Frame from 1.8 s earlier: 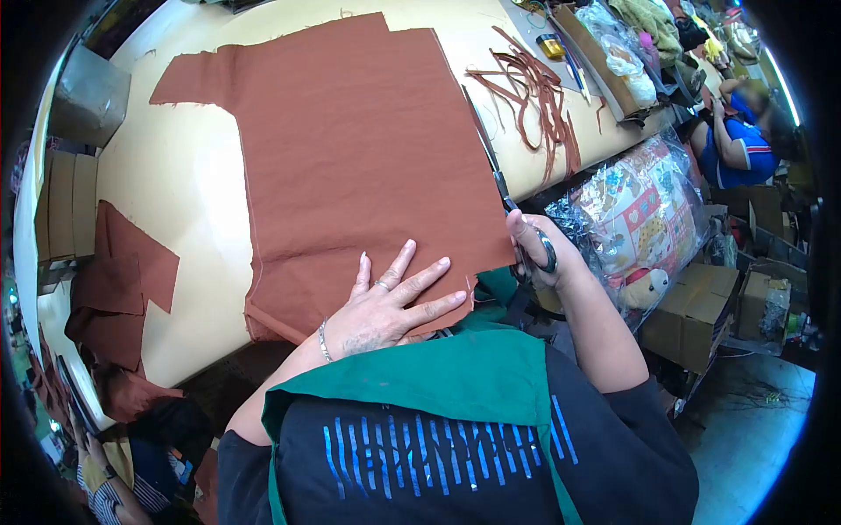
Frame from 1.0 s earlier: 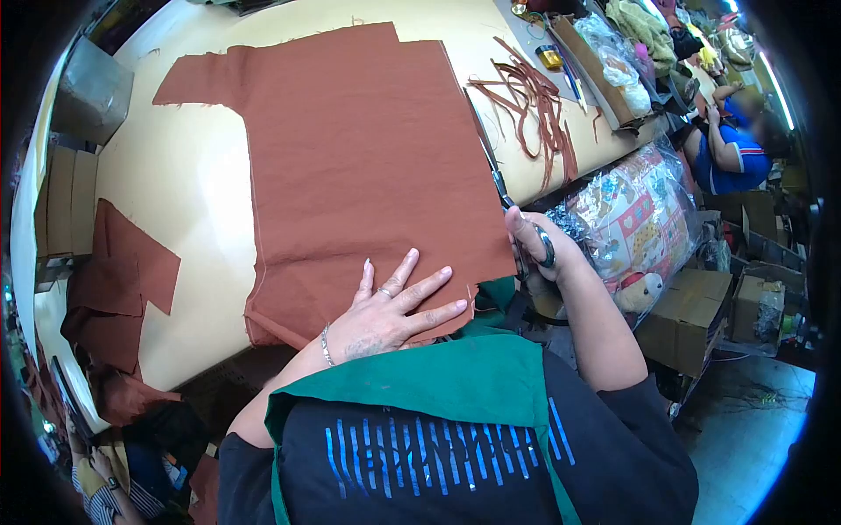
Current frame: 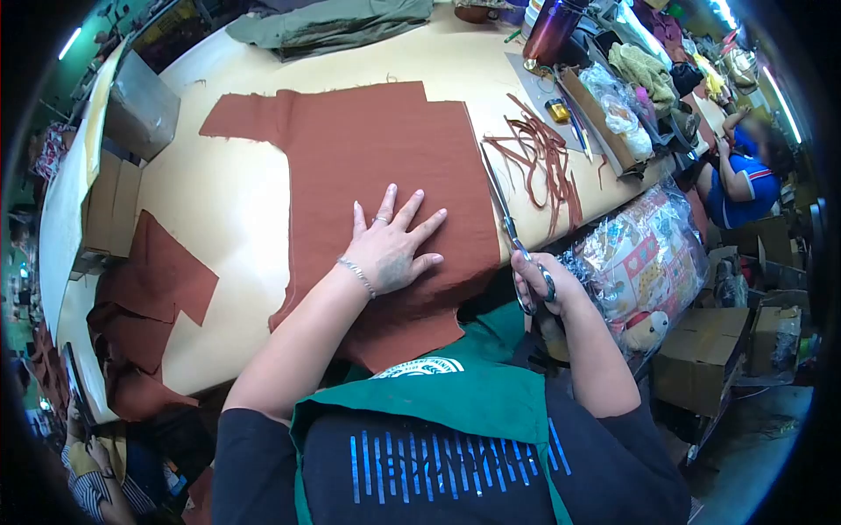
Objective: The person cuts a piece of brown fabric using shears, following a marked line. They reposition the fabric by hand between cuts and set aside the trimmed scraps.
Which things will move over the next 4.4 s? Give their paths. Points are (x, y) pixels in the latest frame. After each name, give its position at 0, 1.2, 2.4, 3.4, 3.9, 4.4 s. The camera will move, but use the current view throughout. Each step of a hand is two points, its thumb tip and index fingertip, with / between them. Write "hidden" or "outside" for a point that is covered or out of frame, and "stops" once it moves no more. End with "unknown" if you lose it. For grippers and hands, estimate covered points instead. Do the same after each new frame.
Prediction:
brown fabric panel: (381, 210) (377, 211) (396, 234) (396, 234) (381, 223) (342, 231)
metal tailor's shears: (510, 230) (589, 274) (511, 262) (512, 235) (502, 169) (427, 187)
left hand: (437, 264)/(437, 217) (456, 284)/(471, 249) unknown
right hand: (513, 253)/(519, 283) (566, 315)/(591, 313) (512, 288)/(514, 317) (517, 255)/(510, 292) (502, 210)/(531, 203) (460, 221)/(479, 208)

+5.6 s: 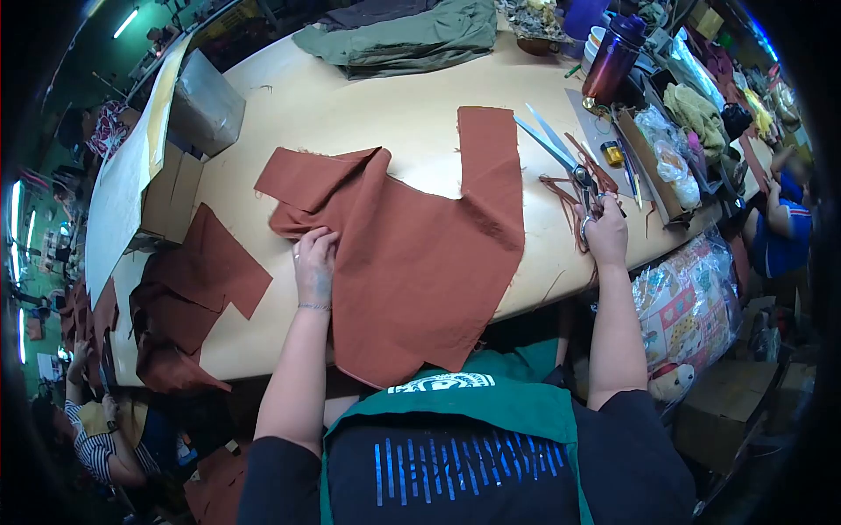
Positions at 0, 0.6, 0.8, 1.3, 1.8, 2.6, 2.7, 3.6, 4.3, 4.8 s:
brown fabric panel: (414, 256) (295, 229) (294, 232) (305, 238) (346, 275) (326, 265) (323, 259) (332, 255) (381, 280) (379, 279)
metal tailor's shears: (580, 176) (585, 173) (587, 190) (511, 212) (475, 126) (567, 164) (566, 164) (579, 158) (561, 305) (560, 367)
left hand: (333, 249)/(332, 236) (395, 244)/(385, 216) (402, 260)/(399, 230) (277, 222)/(263, 198) (349, 345)/(316, 314) (459, 166)/(450, 139) (453, 160)/(443, 134) (396, 356)/(407, 296) (464, 357)/(472, 320) (464, 357)/(474, 320)
right hand: (578, 208)/(596, 203) (580, 208)/(600, 205) (574, 231)/(595, 232) (511, 251)/(530, 237) (485, 155)/(503, 137) (562, 199)/(585, 193) (563, 199)/(587, 195) (567, 190)/(591, 186) (559, 335)/(561, 340) (563, 406)/(570, 406)

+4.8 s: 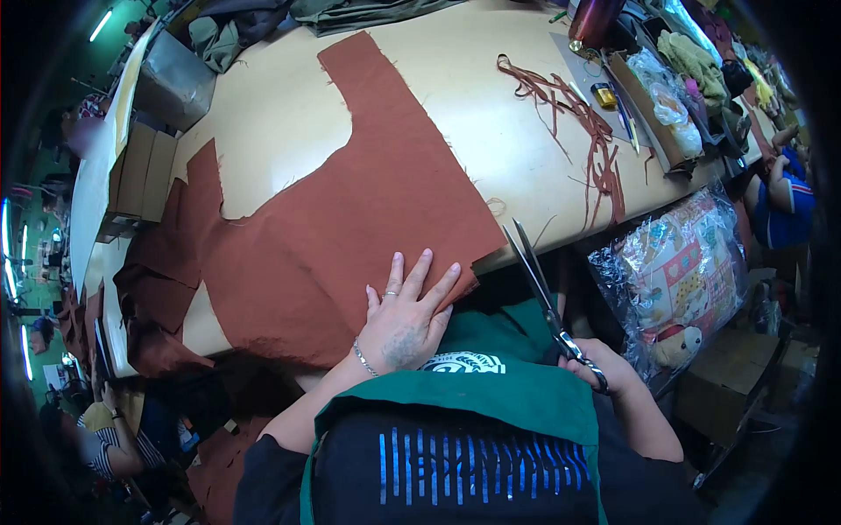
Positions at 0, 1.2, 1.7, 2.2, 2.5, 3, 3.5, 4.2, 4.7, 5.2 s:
brown fabric panel: (344, 230) (361, 229) (363, 232) (364, 234) (365, 235) (365, 236) (365, 238) (370, 240) (371, 244) (372, 247)
metal tailor's shears: (556, 325) (529, 286) (529, 290) (525, 276) (525, 277) (526, 286) (518, 266) (511, 255) stops
right hand: (560, 371)/(568, 370) (545, 329)/(547, 341) (533, 338)/(550, 347) (538, 309)/(539, 329) (543, 315)/(541, 332) (529, 324)/(542, 340) (527, 299)/(532, 320) (520, 282)/(525, 308) stops

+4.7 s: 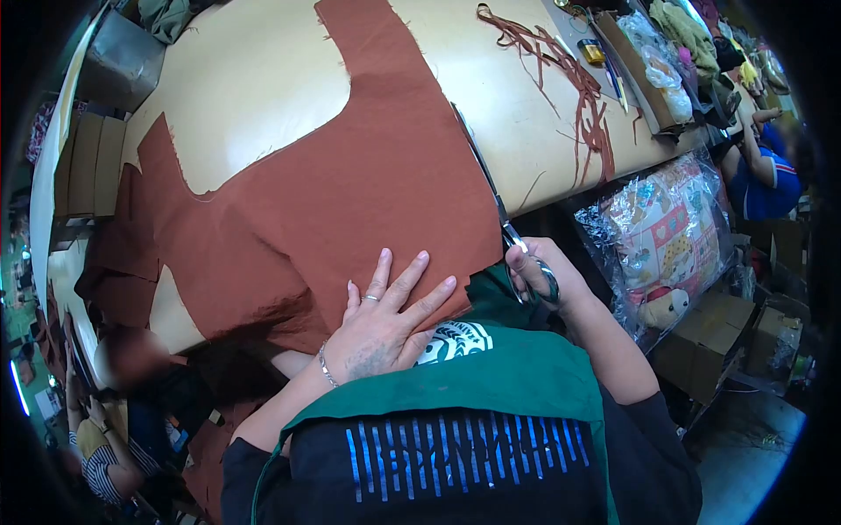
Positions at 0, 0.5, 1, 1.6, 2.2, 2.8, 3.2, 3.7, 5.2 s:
brown fabric panel: (342, 210) (343, 212) (342, 213) (346, 218) (345, 220) (344, 227) (342, 230) (340, 234) hidden
metal tailor's shears: (505, 218) (507, 220) (506, 216) (498, 187) (499, 190) (492, 160) (494, 166) (485, 141) (472, 105)
left hand: (427, 337)/(449, 287) (430, 344)/(453, 295) (428, 351)/(451, 302) (433, 362)/(455, 313) (432, 364)/(456, 316) (429, 391)/(451, 329) unknown
right hand: (510, 251)/(520, 278) (513, 247)/(515, 276) (505, 234)/(510, 268) (507, 204)/(500, 246) (499, 214)/(509, 253) (492, 180)/(488, 216) (494, 187)/(491, 220) (484, 150)/(481, 194) (471, 115)/(485, 166)

